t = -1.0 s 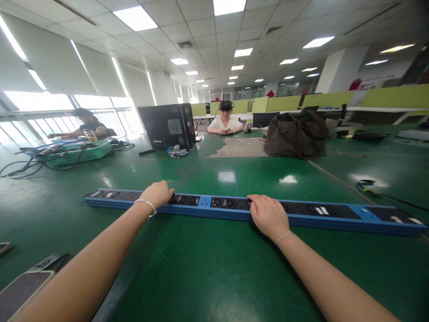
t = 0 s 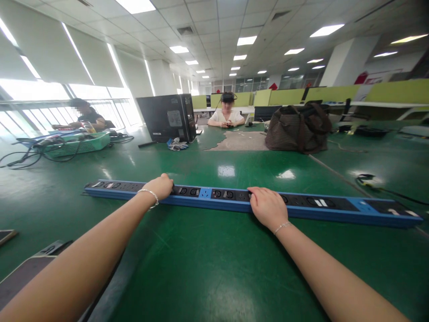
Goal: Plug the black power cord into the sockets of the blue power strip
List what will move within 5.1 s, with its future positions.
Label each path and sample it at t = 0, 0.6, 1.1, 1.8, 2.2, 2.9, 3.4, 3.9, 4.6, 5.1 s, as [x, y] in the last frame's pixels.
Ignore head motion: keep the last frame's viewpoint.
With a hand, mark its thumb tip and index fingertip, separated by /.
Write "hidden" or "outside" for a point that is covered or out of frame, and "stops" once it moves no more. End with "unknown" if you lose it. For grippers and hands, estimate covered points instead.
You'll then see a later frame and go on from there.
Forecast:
black power cord with plug: [107, 286] [121, 294] hidden hidden hidden hidden hidden [138, 235] [141, 242] [154, 242]
left hand: [172, 185]/[169, 188] [175, 184]/[169, 186] [175, 183]/[171, 186] [174, 184]/[168, 185] [175, 184]/[168, 185] [175, 185]/[170, 187] [174, 184]/[170, 187] [162, 183]/[162, 185] [171, 180]/[169, 187] [195, 181]/[190, 189]

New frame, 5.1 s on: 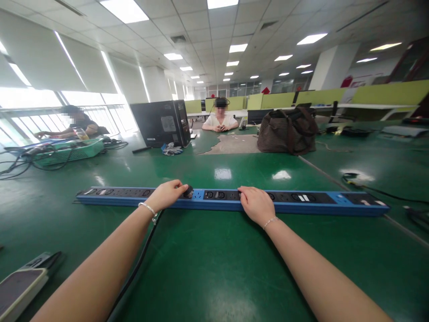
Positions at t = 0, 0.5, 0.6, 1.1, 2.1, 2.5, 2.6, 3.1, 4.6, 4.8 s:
black power cord with plug: [145, 248] [197, 191] [198, 190] [195, 205] [188, 247] [230, 276] [214, 263] [202, 244] stops
left hand: [187, 185]/[183, 193] [199, 186]/[191, 191] [199, 187]/[192, 191] [202, 190]/[195, 193] [195, 280]/[185, 286] [223, 272]/[225, 277] [198, 251]/[199, 258] [189, 192]/[193, 190] stops
right hand: [243, 194]/[238, 190] [243, 194]/[238, 191] [243, 194]/[238, 191] [242, 194]/[238, 191] [192, 194]/[193, 190] [191, 195]/[194, 192] [192, 196]/[194, 192] [194, 197]/[194, 194] [197, 198]/[193, 191] [198, 198]/[193, 191]

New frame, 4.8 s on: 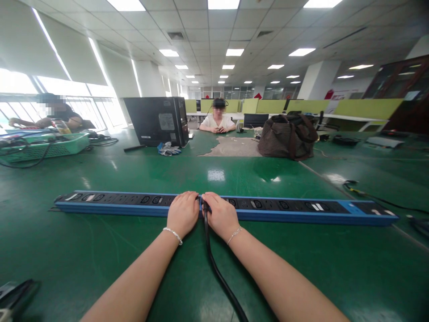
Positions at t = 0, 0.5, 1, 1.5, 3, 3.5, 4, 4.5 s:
black power cord with plug: [211, 259] [211, 257] [222, 249] [219, 256] [254, 262] stops
left hand: [196, 201]/[198, 196] [196, 201]/[199, 196] [196, 201]/[199, 196] [198, 200]/[199, 196] [208, 211]/[200, 195] stops
right hand: [206, 206]/[200, 198] [208, 206]/[201, 198] [213, 197]/[210, 189] [214, 198]/[212, 190] [248, 204]/[240, 198] [248, 207]/[241, 199] [247, 208]/[241, 199] [243, 206]/[241, 199]

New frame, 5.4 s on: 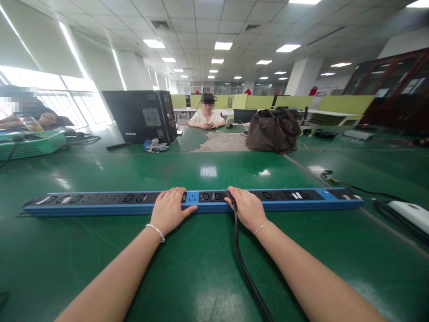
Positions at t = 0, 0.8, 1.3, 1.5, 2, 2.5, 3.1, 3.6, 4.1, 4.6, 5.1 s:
black power cord with plug: [238, 251] [242, 249] [271, 244] [285, 242] [304, 248] [305, 249] [299, 253] [299, 252] [299, 249] stops
right hand: [226, 198]/[227, 191] [233, 191]/[232, 184] [259, 181]/[259, 175] [271, 175]/[268, 176] [286, 188]/[283, 187] [281, 189]/[278, 188] [281, 192]/[277, 191] stops

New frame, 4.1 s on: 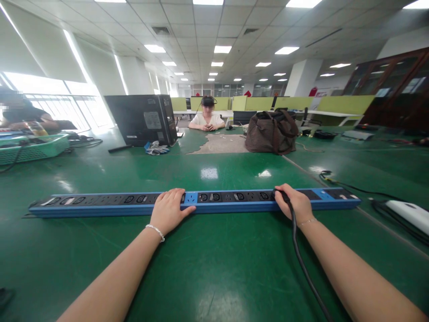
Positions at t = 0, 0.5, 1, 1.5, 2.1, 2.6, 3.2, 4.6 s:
black power cord with plug: [296, 248] [293, 248] [296, 247] [298, 244] [315, 241] [349, 243] [349, 243] [343, 236]
right hand: [277, 193]/[275, 191] [277, 193]/[275, 191] [277, 193]/[276, 190] [277, 193]/[274, 190] [297, 183]/[298, 181] [316, 185]/[318, 186] [315, 189]/[317, 188] [315, 190]/[316, 187]

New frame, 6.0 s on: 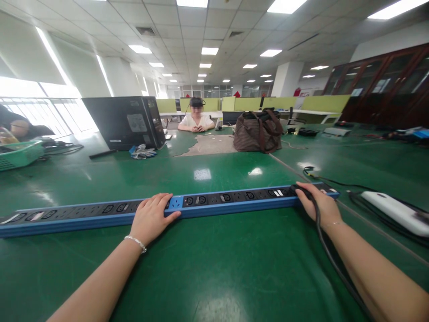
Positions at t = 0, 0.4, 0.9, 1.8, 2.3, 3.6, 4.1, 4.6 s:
black power cord with plug: [324, 243] [325, 244] [354, 243] [343, 247] hidden [340, 243] [354, 244] [343, 245]
right hand: [297, 192]/[297, 185] [297, 191]/[300, 187] [325, 184]/[325, 184] [309, 188]/[307, 183] unknown

